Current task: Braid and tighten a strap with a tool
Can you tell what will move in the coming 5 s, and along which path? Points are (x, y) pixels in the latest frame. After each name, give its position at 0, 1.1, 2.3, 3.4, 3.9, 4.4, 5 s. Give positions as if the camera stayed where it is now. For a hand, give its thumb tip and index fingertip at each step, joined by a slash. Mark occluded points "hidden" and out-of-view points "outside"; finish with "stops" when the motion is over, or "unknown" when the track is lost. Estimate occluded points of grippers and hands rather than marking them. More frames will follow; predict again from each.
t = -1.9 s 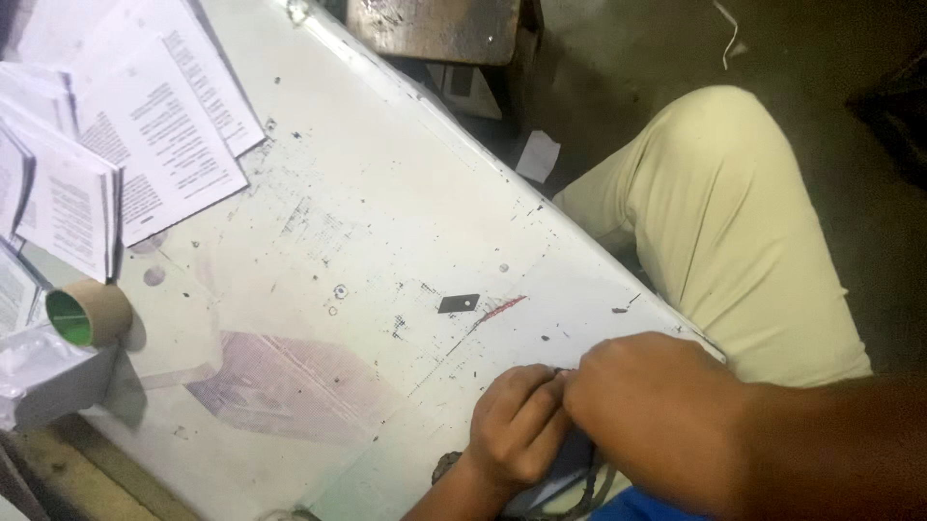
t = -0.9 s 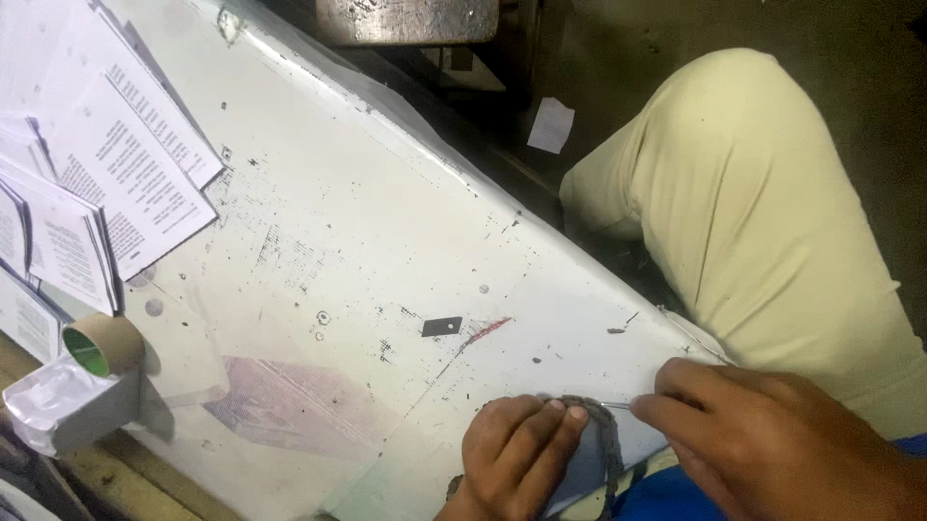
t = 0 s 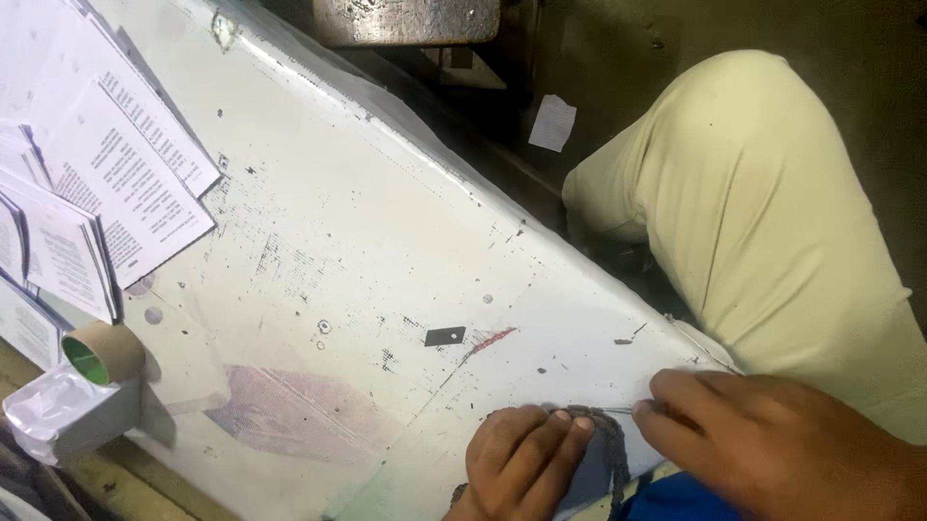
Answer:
dark chain-like braided loop: (611, 456) (589, 441) (596, 438) outside outside outside outside
orange and black screwdriver: (659, 414) (649, 420) (660, 418) outside outside outside outside
left hand: (586, 431)/(584, 423) (574, 395)/(575, 400) (567, 409)/(559, 396) outside outside outside outside
right hand: (672, 486)/(640, 425) (663, 437)/(649, 432) (630, 459)/(636, 413) outside outside outside outside

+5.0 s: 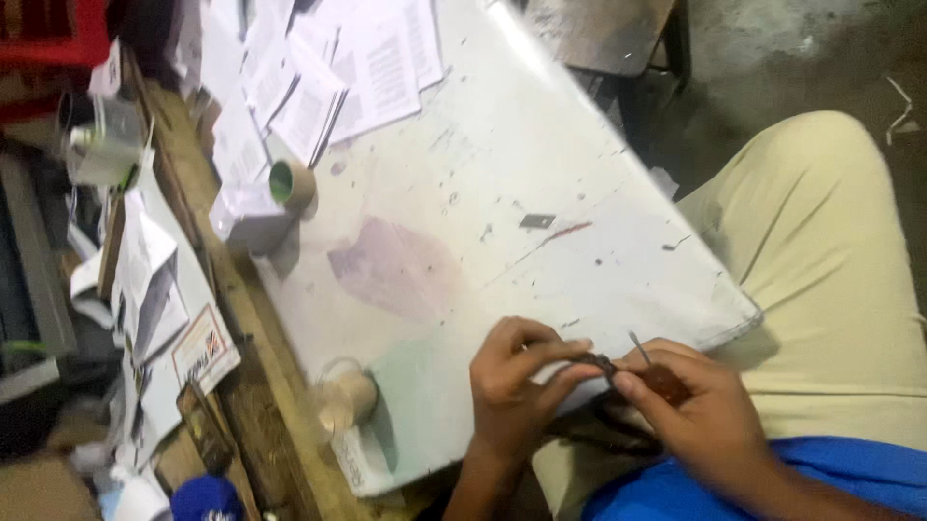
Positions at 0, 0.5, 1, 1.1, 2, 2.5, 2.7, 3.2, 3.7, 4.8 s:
dark chain-like braided loop: (601, 405) (581, 322) (596, 297) (595, 290) (594, 280) (612, 280) (613, 276) (607, 277) (607, 281) (583, 338)
orange and black screwdriver: (660, 378) (691, 329) (677, 310) (677, 309) (675, 305) (673, 311) (672, 318) (664, 317) (656, 315) (654, 330)
left hand: (600, 366)/(582, 344) (620, 266)/(623, 255) (619, 264)/(627, 263) (618, 258)/(622, 260) (621, 253)/(613, 258) (622, 259)/(618, 260) (625, 255)/(620, 257) (621, 251)/(614, 258) (621, 250)/(609, 266) (606, 299)/(603, 299)
right hand: (619, 380)/(609, 378) (658, 340)/(659, 310) (669, 321)/(654, 301) (670, 322)/(652, 302) (668, 320)/(652, 309) (669, 325)/(659, 318) (669, 334)/(674, 332) (654, 345)/(647, 336) (662, 325)/(657, 312) (638, 342)/(633, 324)

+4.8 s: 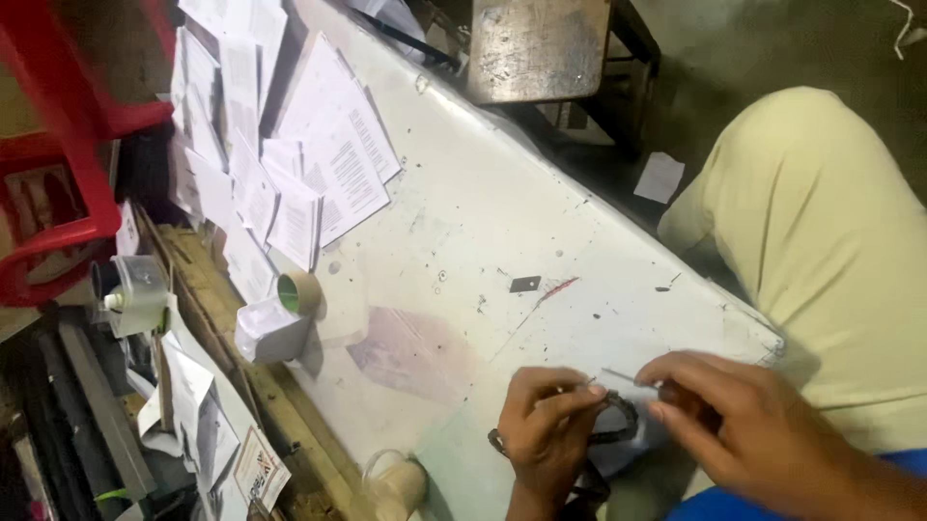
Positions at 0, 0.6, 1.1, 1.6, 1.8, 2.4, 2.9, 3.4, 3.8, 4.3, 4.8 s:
dark chain-like braided loop: (587, 437) (597, 388) (601, 368) (600, 370) (584, 379) (528, 413) (521, 427) (521, 432) (538, 419) (560, 424) (550, 486)
orange and black screwdriver: (669, 392) (678, 371) (675, 368) hidden hidden hidden hidden (721, 356) (694, 397) (616, 377) (849, 283)
left hand: (601, 386)/(596, 389) (620, 342)/(617, 349) (611, 333)/(623, 337) (614, 328)/(623, 339) (606, 333)/(616, 340) (612, 348)/(604, 341) (589, 362)/(589, 370) (574, 379)/(574, 385) (589, 375)/(585, 372) (570, 395)/(563, 393) (532, 471)/(523, 476)
right hand: (655, 409)/(645, 388) (681, 382)/(672, 376) (689, 385)/(667, 371) (710, 397)/(683, 392) (672, 373)/(665, 389) (676, 386)/(665, 382) (674, 398)/(669, 389) (676, 371)/(665, 348) (683, 408)/(669, 386) (609, 383)/(597, 382) (821, 224)/(814, 201)

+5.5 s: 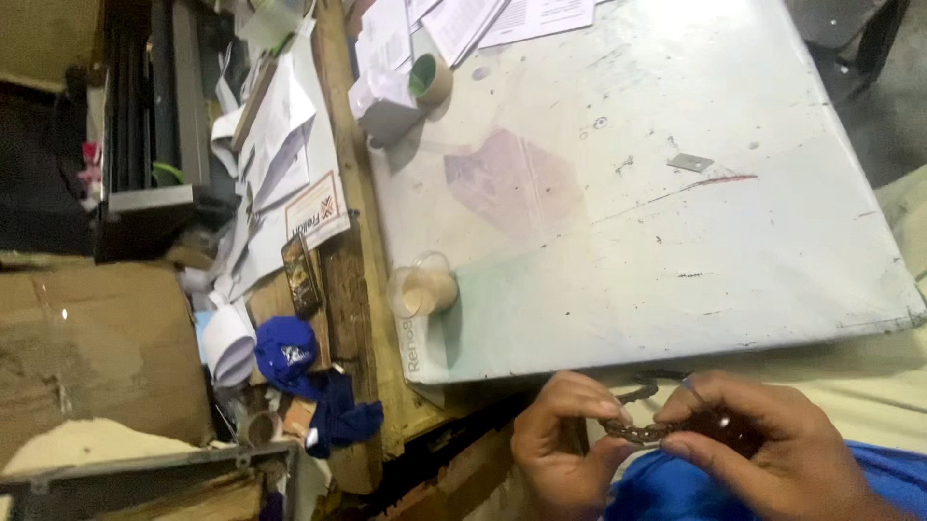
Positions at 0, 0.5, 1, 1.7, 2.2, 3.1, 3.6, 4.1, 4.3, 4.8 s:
dark chain-like braided loop: (634, 423) (627, 454) (541, 450) (579, 239) (585, 244) (572, 246) (572, 235) stops
orange and black screwdriver: (724, 423) (710, 426) (752, 275) (782, 204) stops
small metal blade piece: (690, 162) (690, 162) (690, 162) (686, 160) (684, 158) (691, 170) (682, 277) (674, 268) (676, 271) (704, 282)
left hand: (630, 436)/(614, 411) (609, 483)/(617, 448) (556, 447)/(551, 435) (666, 268)/(650, 274) (676, 278)/(663, 273) (658, 277)/(652, 272) (643, 275)/(643, 271) stops
right hand: (670, 441)/(665, 424) (664, 453)/(658, 443) (746, 304)/(725, 268) (693, 156)/(702, 158) (699, 155)/(703, 145) (692, 170)/(695, 167) (694, 280)/(691, 277) (685, 267)/(679, 266) (684, 266)/(681, 273) (716, 264)/(717, 264)

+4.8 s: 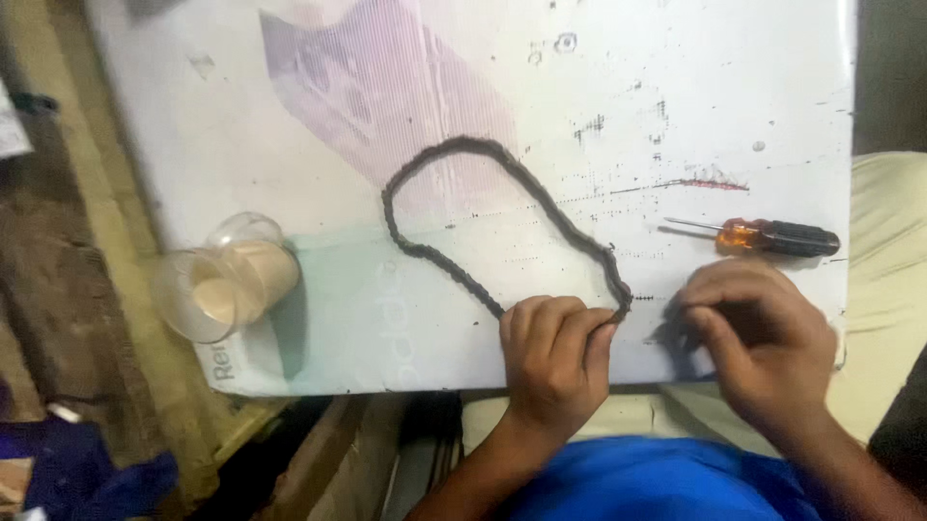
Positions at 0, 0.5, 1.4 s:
dark chain-like braided loop: (504, 236) (604, 417) (865, 421)
left hand: (606, 323)/(607, 318) outside/(723, 478) (918, 403)/(896, 393)
right hand: (690, 311)/(689, 308) (745, 454)/(725, 452) (868, 415)/(860, 405)

